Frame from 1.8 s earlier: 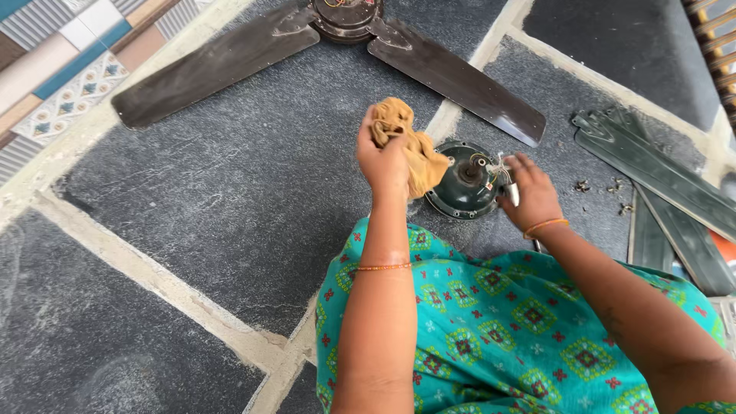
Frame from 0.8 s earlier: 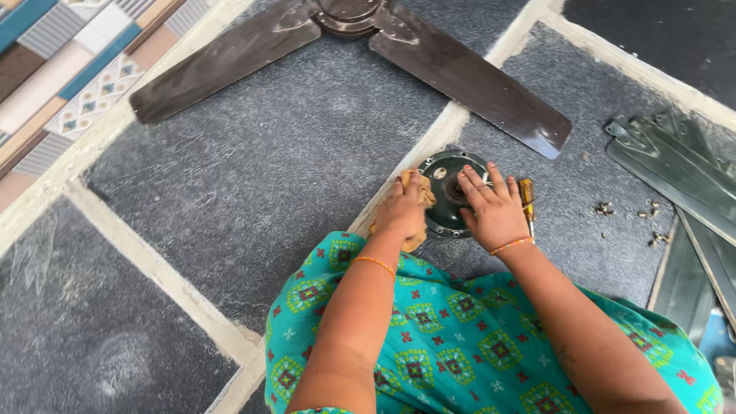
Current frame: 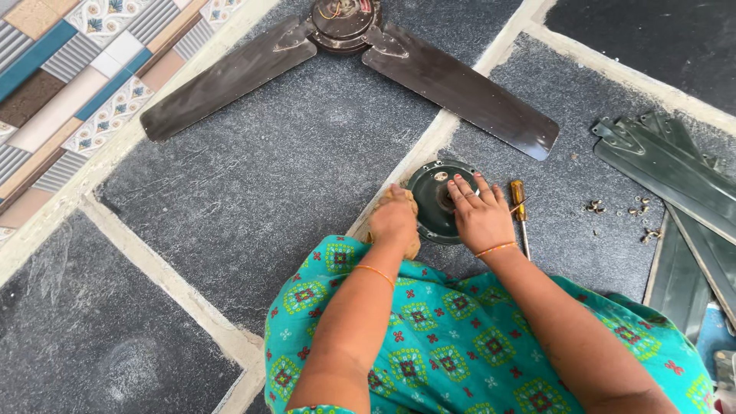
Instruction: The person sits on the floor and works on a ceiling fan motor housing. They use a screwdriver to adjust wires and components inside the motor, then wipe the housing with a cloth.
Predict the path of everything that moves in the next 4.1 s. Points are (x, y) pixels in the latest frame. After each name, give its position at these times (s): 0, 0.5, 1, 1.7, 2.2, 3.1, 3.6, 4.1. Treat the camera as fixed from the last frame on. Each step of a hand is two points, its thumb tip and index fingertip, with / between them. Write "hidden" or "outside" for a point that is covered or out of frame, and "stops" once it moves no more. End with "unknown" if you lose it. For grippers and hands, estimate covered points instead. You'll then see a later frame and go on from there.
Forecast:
tan cleaning cloth: (396, 216) (398, 221) (399, 212) (409, 220) (407, 213) (408, 218) (410, 229) (401, 226)
left hand: (403, 211)/(389, 182) (399, 202)/(395, 194) (396, 197)/(395, 185) (406, 205)/(407, 204) (404, 195)/(404, 192) (403, 196)/(404, 189) (406, 207)/(406, 205) (398, 204)/(393, 206)
right hand: (458, 208)/(451, 183) (459, 208)/(452, 184) (459, 206)/(451, 184) (460, 204)/(454, 189) (462, 203)/(457, 189) (457, 201)/(467, 193) (454, 202)/(453, 189) (451, 198)/(462, 193)

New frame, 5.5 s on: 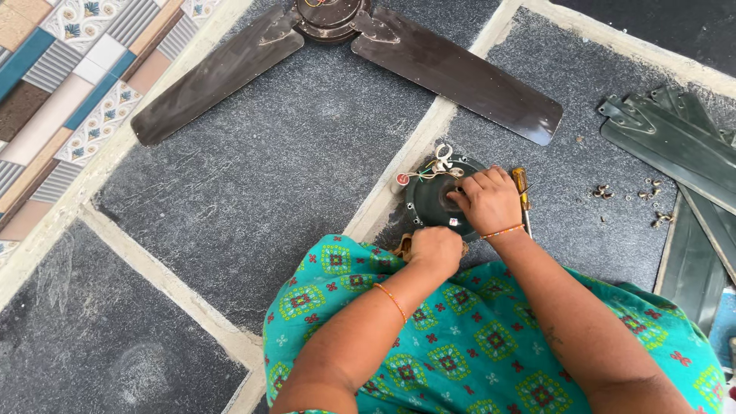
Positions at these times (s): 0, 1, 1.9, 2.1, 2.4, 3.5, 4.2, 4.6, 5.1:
tan cleaning cloth: (405, 246) (394, 201) (391, 232) (395, 207) (379, 224) (382, 237) (385, 216) (410, 231) (415, 216)
dark green fan motor housing: (449, 199) (451, 201) (447, 206) (454, 211) (452, 212) (452, 216) (455, 220) stops
left hand: (450, 252)/(449, 252) (411, 198)/(408, 188) (421, 235)/(419, 229) (412, 204)/(412, 186) (414, 213)/(411, 200) (418, 232)/(410, 215) (416, 199)/(415, 198) (415, 223)/(413, 219) (411, 208)/(417, 201)
right hand: (451, 194)/(464, 189) (449, 197)/(463, 189) (452, 203)/(459, 196) (456, 208)/(462, 200) (453, 209)/(465, 201) (452, 208)/(459, 204) (454, 218)/(461, 210) (460, 225)/(457, 213) (457, 214)/(465, 208)

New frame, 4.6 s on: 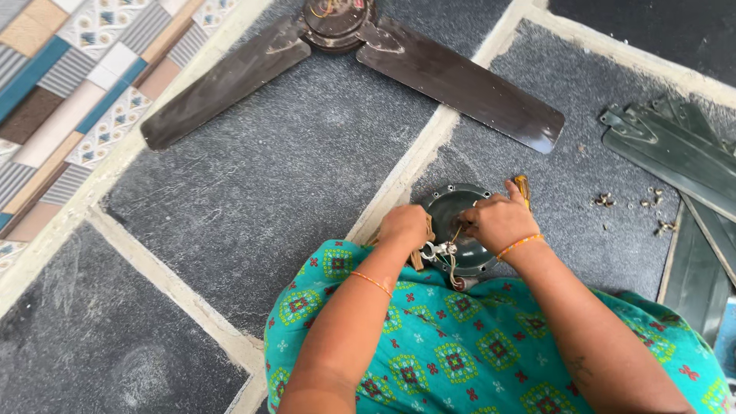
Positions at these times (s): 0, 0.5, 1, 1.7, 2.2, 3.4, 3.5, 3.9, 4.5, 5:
tan cleaning cloth: (414, 239) (419, 224) (416, 212) (411, 212) (408, 198) (408, 234) (407, 218) (423, 179) (411, 182) (408, 185)
dark green fan motor housing: (460, 229) (463, 229) (463, 225) (460, 221) (458, 221) (459, 220) (457, 216) (463, 207) stops
left hand: (420, 231)/(417, 227) (415, 215)/(421, 208) (413, 196)/(417, 185) (408, 193)/(407, 188) (416, 193)/(421, 186) (414, 212)/(408, 217) (416, 196)/(406, 198) (421, 201)/(438, 173) (449, 175)/(448, 163) (464, 183)/(466, 158)
right hand: (466, 234)/(462, 222) (463, 223)/(471, 217) (463, 225)/(479, 217) (461, 218)/(466, 212) (462, 218)/(463, 214) (461, 214)/(471, 210) (464, 210)/(476, 205) (465, 204)/(475, 201) stops

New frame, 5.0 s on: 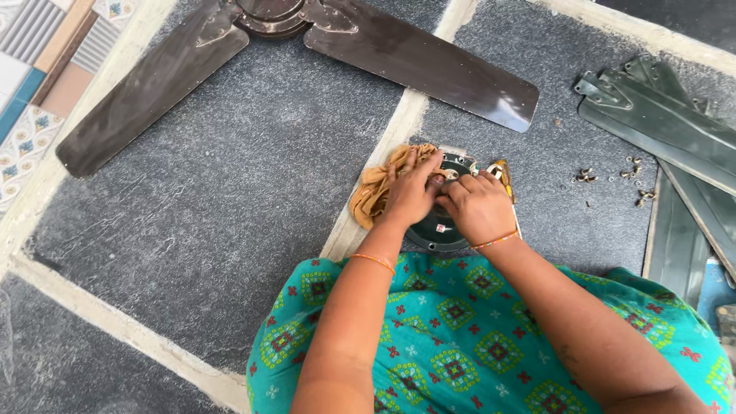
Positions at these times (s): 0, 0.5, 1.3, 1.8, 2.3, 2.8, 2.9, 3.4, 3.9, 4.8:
tan cleaning cloth: (382, 184) (381, 182) (377, 176) (383, 188) (371, 228) (378, 220) (379, 217) (368, 210) (383, 225) (385, 217)
dark green fan motor housing: (444, 201) (442, 203) (439, 201) (434, 203) (434, 207) (429, 205) (432, 207) (430, 207) (432, 205) (442, 211)
left hand: (439, 177)/(439, 150) (422, 162)/(413, 145) (427, 162)/(425, 154) (397, 184)/(395, 178) (396, 235)/(388, 228) (392, 226)/(382, 218) (387, 217)/(381, 209) (386, 218)/(387, 194) (402, 238)/(398, 226) (398, 224)/(397, 200)
right hand: (440, 201)/(452, 193) (439, 203)/(452, 196) (432, 199)/(441, 193) (431, 203)/(442, 197) (430, 207)/(439, 200) (433, 205)/(434, 194) (435, 206)/(436, 195) (429, 206)/(432, 196) (434, 206)/(436, 196) (436, 212)/(452, 205)

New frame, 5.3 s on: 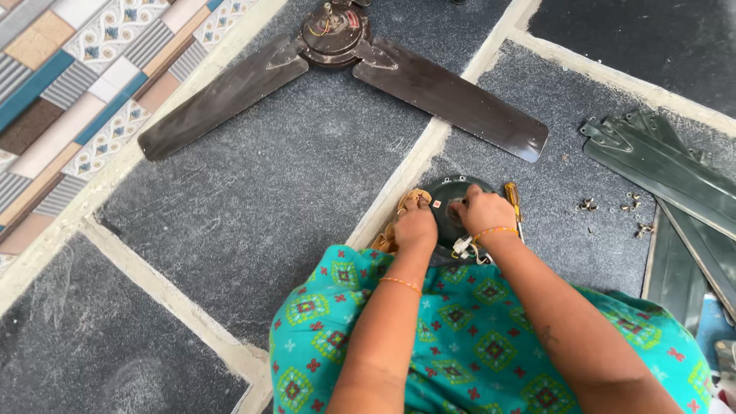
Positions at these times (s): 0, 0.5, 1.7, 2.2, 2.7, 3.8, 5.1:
tan cleaning cloth: (400, 216) (443, 265) (509, 261) (503, 251) (479, 254) (462, 282) (467, 267)
dark green fan motor housing: (460, 216) (452, 214) (466, 220) (471, 217) (453, 205) (448, 192) (448, 192)
silver cylindrical capacitor: (471, 163) (471, 163) hidden hidden hidden hidden (476, 206)
white plastic wire connector with ring clip: (462, 246) (462, 246) (462, 246) (462, 246) (462, 246) (424, 195) (441, 193)
left hand: (425, 210)/(417, 203) (446, 257)/(441, 253) (463, 262)/(435, 218) (471, 260)/(425, 229) (449, 243)/(405, 216) (402, 216)/(381, 198) (430, 201)/(422, 201)
right hand: (452, 205)/(472, 201) (461, 208)/(478, 201) (524, 251)/(527, 243) (502, 256)/(507, 240) (485, 242)/(485, 231) (460, 274)/(452, 258) (480, 210)/(483, 205)

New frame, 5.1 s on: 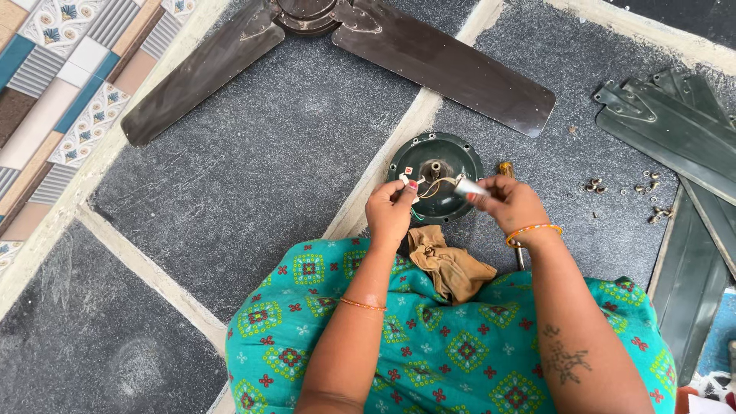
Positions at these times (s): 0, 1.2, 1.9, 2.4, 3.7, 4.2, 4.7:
silver cylindrical capacitor: (470, 189) (461, 206) (470, 173) (466, 203) hidden hidden hidden
white plastic wire connector with ring clip: (409, 183) (416, 187) (423, 202) (423, 204) (440, 205) (443, 211) (450, 208)
left hand: (415, 184)/(407, 184) (405, 182)/(396, 165) (413, 182)/(409, 188) (419, 187)/(413, 189) (411, 190)/(407, 178) (428, 167)/(429, 149) (427, 168)/(421, 163)
right hand: (469, 197)/(475, 189) (459, 227)/(465, 201) (475, 178)/(481, 166) (463, 220)/(473, 192) (430, 222)/(438, 189) (433, 221)/(430, 201) (430, 223)/(425, 201)

